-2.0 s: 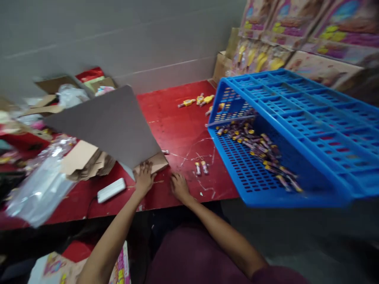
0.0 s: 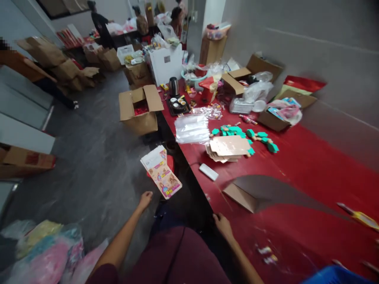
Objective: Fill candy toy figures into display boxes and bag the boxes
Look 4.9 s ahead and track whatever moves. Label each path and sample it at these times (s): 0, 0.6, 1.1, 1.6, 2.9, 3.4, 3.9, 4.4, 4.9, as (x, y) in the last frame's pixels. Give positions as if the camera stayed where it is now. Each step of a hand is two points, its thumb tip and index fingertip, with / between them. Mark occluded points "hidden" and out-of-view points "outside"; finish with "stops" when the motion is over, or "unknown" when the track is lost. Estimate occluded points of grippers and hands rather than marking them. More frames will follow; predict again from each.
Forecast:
brown cardboard carton: (141, 110) (141, 110) (140, 105) (137, 105) (138, 100) stops
bunch of pink toy figures: hidden hidden hidden hidden hidden hidden (145, 111) (139, 102) (140, 99)
left hand: (154, 191)/(152, 191) (125, 152)/(124, 153) (135, 110)/(134, 110) (128, 112)/(124, 107) (149, 106)/(147, 107) unknown
right hand: (214, 212)/(213, 213) (180, 161)/(181, 163) (176, 156)/(177, 159) (156, 133)/(160, 137) unknown

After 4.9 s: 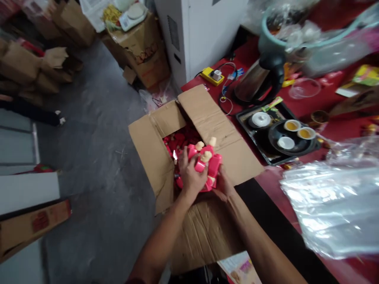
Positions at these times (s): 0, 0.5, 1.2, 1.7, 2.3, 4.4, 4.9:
bunch of pink toy figures: (203, 164) (207, 175) outside hidden hidden outside outside
left hand: (206, 163)/(200, 155) (210, 178)/(205, 167) unknown
right hand: (217, 163)/(202, 162) (225, 177)/(207, 174) unknown

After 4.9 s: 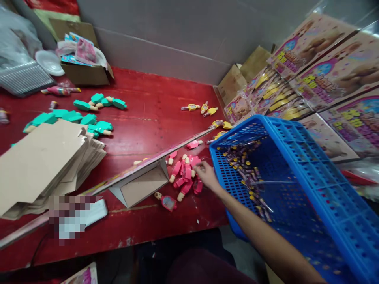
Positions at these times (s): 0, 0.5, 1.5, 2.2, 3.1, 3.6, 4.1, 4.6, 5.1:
pink toy figure: hidden (189, 216) (181, 257) (170, 273) (174, 261) (145, 218) (139, 220) stops
pink toy figure: (168, 203) (168, 203) (168, 203) (168, 203) (168, 203) (168, 203) (172, 204) (179, 227) (180, 260)
candy tube with yellow cap: hidden hidden (201, 242) (190, 263) (192, 258) (155, 207) (155, 210) stops
candy tube with yellow cap: hidden hidden hidden hidden hidden hidden hidden (214, 196) (195, 270)
right hand: (195, 167)/(197, 167) (192, 219)/(193, 218) (205, 257)/(198, 239) (191, 276)/(187, 264) (191, 268)/(191, 264) (233, 169)/(230, 166) (231, 167)/(236, 165) (213, 200)/(210, 188) (197, 271)/(189, 267)

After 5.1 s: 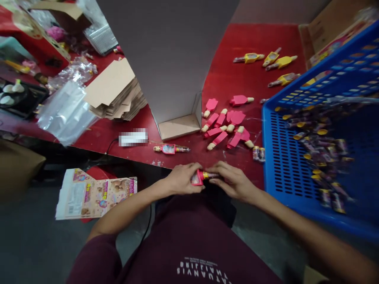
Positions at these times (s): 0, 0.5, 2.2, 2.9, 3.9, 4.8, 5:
pink toy figure: (197, 177) (198, 188) (185, 155) stops
pink toy figure: (220, 139) (220, 139) (216, 142) (205, 176) (207, 192) (211, 191) (206, 186)
candy tube with yellow cap: (210, 175) (212, 186) hidden (200, 154) stops
candy tube with yellow cap: hidden hidden (274, 127) (227, 173) (230, 193) (225, 196) (226, 191)
left hand: (203, 189)/(201, 171) (199, 195)/(202, 179) (220, 145)/(219, 135) (214, 183)/(206, 180) (222, 199)/(213, 195) (217, 200)/(211, 194) (216, 197)/(211, 189)
right hand: (212, 179)/(205, 174) (208, 183)/(207, 188) (278, 121)/(278, 117) (226, 178)/(222, 172) (230, 194)/(225, 191) (227, 191)/(227, 202) (225, 192)/(221, 188)

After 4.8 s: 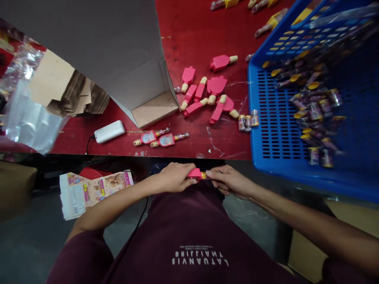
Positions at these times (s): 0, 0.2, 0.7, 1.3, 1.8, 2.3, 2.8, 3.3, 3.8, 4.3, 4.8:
pink toy figure: (193, 174) (188, 170) (183, 142) hidden hidden (172, 127) (172, 127) (172, 127) (172, 127) (172, 127) hidden
pink toy figure: (193, 108) (193, 108) (193, 108) (195, 103) (188, 132) (172, 146) (171, 148) (172, 150) (170, 151) (167, 154) (160, 133)
candy tube with yellow cap: (207, 175) (207, 170) (199, 139) (193, 129) (188, 121) (188, 121) (188, 121) (188, 121) (188, 121) (188, 121) hidden
candy tube with yellow cap: (255, 118) (255, 118) (255, 118) (257, 119) (220, 141) (193, 154) (189, 156) (187, 157) (182, 160) (181, 163) hidden
left hand: (197, 182)/(192, 177) (195, 179)/(191, 172) (186, 148)/(185, 138) (196, 106)/(198, 97) (187, 121)/(180, 118) (170, 133)/(166, 134) (169, 136)/(167, 136) (171, 138)/(168, 138) (170, 138)/(166, 138) (169, 142)/(165, 140) (172, 142)/(162, 124)
right hand: (204, 172)/(208, 181) (203, 173)/(202, 169) (218, 133)/(215, 125) (259, 112)/(247, 117) (213, 144)/(216, 135) (192, 156)/(192, 150) (188, 160)/(187, 156) (186, 155)/(186, 159) (177, 164)/(182, 155) (176, 165)/(178, 159) (171, 150)/(175, 132)

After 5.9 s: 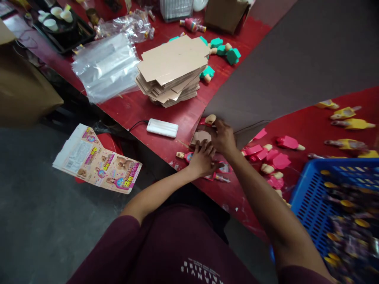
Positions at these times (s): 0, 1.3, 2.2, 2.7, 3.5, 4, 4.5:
pink toy figure: (189, 158) (189, 158) (189, 157) (190, 156) (188, 154) (188, 155) (193, 165)
pink toy figure: hidden hidden (206, 172) (248, 170) (216, 143) (208, 144) (209, 143)
left hand: (221, 164)/(216, 148) (220, 166)/(224, 153) (194, 168)/(197, 158) (203, 163)/(205, 154) (198, 157)/(200, 149) (194, 158)/(195, 148) (191, 173)/(200, 167)
right hand: (204, 125)/(205, 124) (209, 139)/(221, 139) (207, 181)/(206, 171) (235, 169)/(246, 164) (208, 144)/(222, 143) (204, 151)/(217, 143) (202, 178)/(202, 166)

